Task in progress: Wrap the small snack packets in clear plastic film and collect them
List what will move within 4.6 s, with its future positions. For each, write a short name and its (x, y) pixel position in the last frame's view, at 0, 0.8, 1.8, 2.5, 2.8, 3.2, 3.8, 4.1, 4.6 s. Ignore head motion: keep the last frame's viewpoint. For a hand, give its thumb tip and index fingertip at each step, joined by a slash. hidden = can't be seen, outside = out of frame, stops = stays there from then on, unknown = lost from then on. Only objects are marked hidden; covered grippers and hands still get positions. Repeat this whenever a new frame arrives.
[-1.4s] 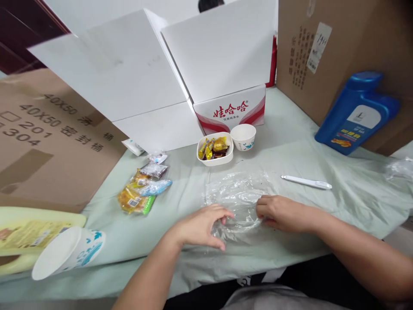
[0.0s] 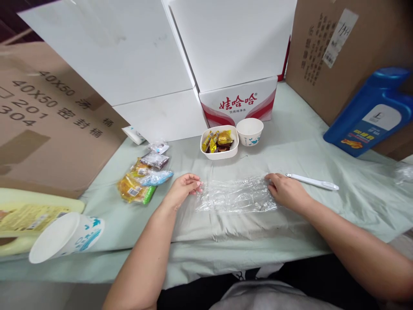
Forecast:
clear plastic film: (235, 195) (243, 200) (239, 205) (236, 201) (241, 200) (242, 198) (238, 199) (243, 200) (243, 202)
left hand: (205, 183)/(200, 180) (219, 198)/(217, 199) (218, 189)/(220, 187) (202, 186)/(204, 180) (219, 197)/(219, 193) (214, 191)/(215, 188) (207, 185)/(209, 182) (226, 208)/(232, 198) (221, 225)/(229, 195)
right hand: (271, 185)/(266, 179) (268, 185)/(266, 180) (270, 186)/(266, 187) (269, 186)/(265, 188) (268, 186)/(264, 185) (270, 178)/(270, 182) (268, 180)/(271, 182) (260, 188)/(261, 179) (271, 232)/(263, 224)

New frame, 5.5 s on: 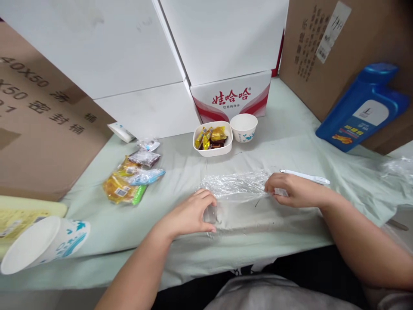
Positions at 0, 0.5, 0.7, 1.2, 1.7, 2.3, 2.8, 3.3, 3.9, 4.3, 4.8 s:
clear plastic film: (236, 187) (235, 187) (233, 187) (230, 188) (237, 190) (236, 179) (236, 183) (230, 195) (250, 198) (247, 197) (248, 194)
left hand: (213, 225)/(216, 211) (204, 197)/(202, 198) (205, 188)/(202, 189) (193, 182)/(193, 182) (210, 197)/(211, 187) (197, 190)/(207, 187) (220, 202)/(223, 193) (240, 220)/(243, 203) (246, 219)/(249, 214) (243, 215)/(240, 192) (245, 219)/(245, 214)
right hand: (278, 196)/(270, 198) (272, 183)/(268, 185) (265, 177)/(264, 179) (263, 175)/(265, 176) (268, 174)/(266, 168) (277, 177)/(272, 184) (262, 196)/(255, 187) (270, 218)/(262, 223) (254, 194)/(249, 180) (245, 181)/(242, 173) (253, 173)/(249, 168)

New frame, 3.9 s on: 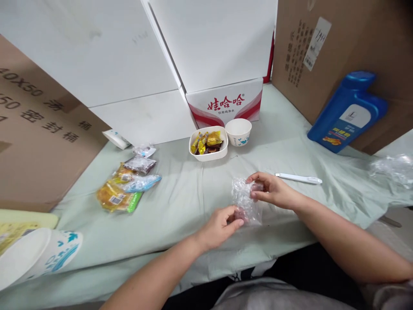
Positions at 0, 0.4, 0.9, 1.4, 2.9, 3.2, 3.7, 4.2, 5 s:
clear plastic film: (247, 201) (243, 200) (245, 197) (238, 192) (240, 198) (233, 199) hidden hidden hidden
clear plastic film: (143, 183) (143, 183) (143, 183) (143, 183) (143, 183) (143, 183) (143, 183) (147, 184) (230, 190)
blue snack packet: (143, 183) (143, 183) (143, 183) (143, 183) (143, 183) (143, 183) (143, 183) (147, 184) (230, 189)
left hand: (243, 222)/(246, 217) (240, 219)/(236, 195) (242, 222)/(242, 217) (231, 212)/(235, 209) (239, 217)/(245, 207) (230, 212)/(231, 212) (230, 208)/(230, 208) (158, 182)/(150, 171) (221, 199)/(222, 187)
right hand: (250, 196)/(245, 183) (242, 184)/(238, 177) (249, 176)/(244, 171) (243, 232)/(233, 203) (247, 194)/(238, 187) (245, 197)/(236, 198) (226, 132)/(235, 137) (273, 172)/(273, 165) (246, 193)/(240, 193)

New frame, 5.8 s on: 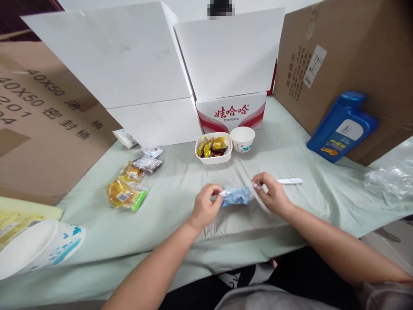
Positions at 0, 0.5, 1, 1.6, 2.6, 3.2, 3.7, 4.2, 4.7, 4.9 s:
clear plastic film: (237, 195) (233, 191) (231, 198) (220, 191) (223, 193) (234, 202) (232, 201) (236, 204) (237, 222) (234, 226)
blue snack packet: (236, 196) (233, 191) (234, 196) (233, 194) (233, 195) (228, 156) (215, 150) (220, 152) stops
left hand: (219, 194)/(221, 194) (200, 189)/(199, 170) (210, 188)/(212, 189) (181, 174)/(179, 171) (223, 207)/(228, 207) (224, 224)/(224, 218) (223, 224)/(224, 217) (205, 190)/(208, 190) (207, 186)/(203, 185) (210, 187)/(203, 176)
right hand: (255, 185)/(253, 185) (269, 182)/(262, 174) (255, 186)/(251, 186) (249, 189)/(242, 180) (252, 197)/(251, 195) (229, 163)/(223, 154) (216, 151)/(213, 145) (215, 162)/(214, 162) (218, 209)/(215, 191) (214, 179)/(213, 172)

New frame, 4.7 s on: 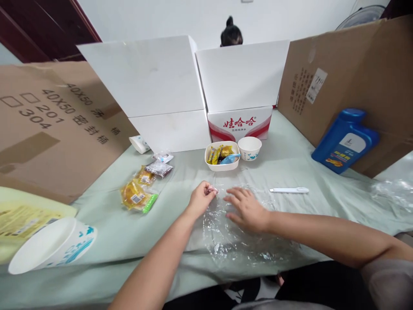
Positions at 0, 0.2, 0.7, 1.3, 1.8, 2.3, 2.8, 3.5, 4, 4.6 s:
clear plastic film: (245, 228) (242, 232) (238, 219) (247, 219) (236, 222) (232, 217) (235, 218) (234, 217) (234, 214) (235, 220)
left hand: (216, 191)/(212, 190) (219, 192)/(212, 181) (208, 188)/(207, 181) (238, 214)/(240, 197) (221, 196)/(219, 185) (208, 184)/(205, 184) (204, 177)/(199, 175) (198, 184)/(199, 178) (205, 183)/(207, 184) (217, 193)/(218, 188)
right hand: (226, 214)/(223, 197) (223, 184)/(222, 178) (226, 191)/(229, 191) (267, 169)/(263, 167) (246, 204)/(242, 185) (245, 238)/(231, 209) (257, 256)/(234, 223) (257, 256)/(235, 223) (258, 257)/(234, 223) (255, 252)/(235, 219)

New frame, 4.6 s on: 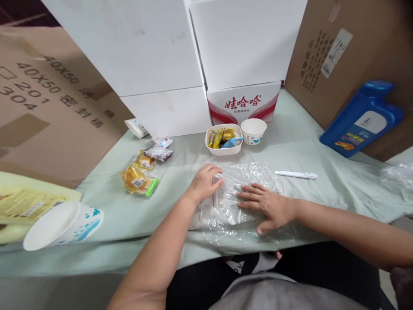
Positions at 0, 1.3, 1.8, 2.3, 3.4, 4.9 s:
clear plastic film: (237, 202) (248, 187) (248, 191) (238, 183) (248, 183) (241, 181)
white utility knife: (297, 174) (297, 174) (297, 174) (297, 174) (312, 174) (297, 164)
left hand: (219, 177)/(220, 172) (227, 223)/(229, 217) (217, 219)/(216, 215) (210, 178)/(209, 174) (230, 205)/(233, 182) (207, 186)/(205, 186)
right hand: (258, 232)/(238, 202) (285, 201)/(282, 201) (287, 216)/(280, 216) (268, 168)/(266, 163) (275, 165)/(274, 159) (277, 180)/(276, 183)

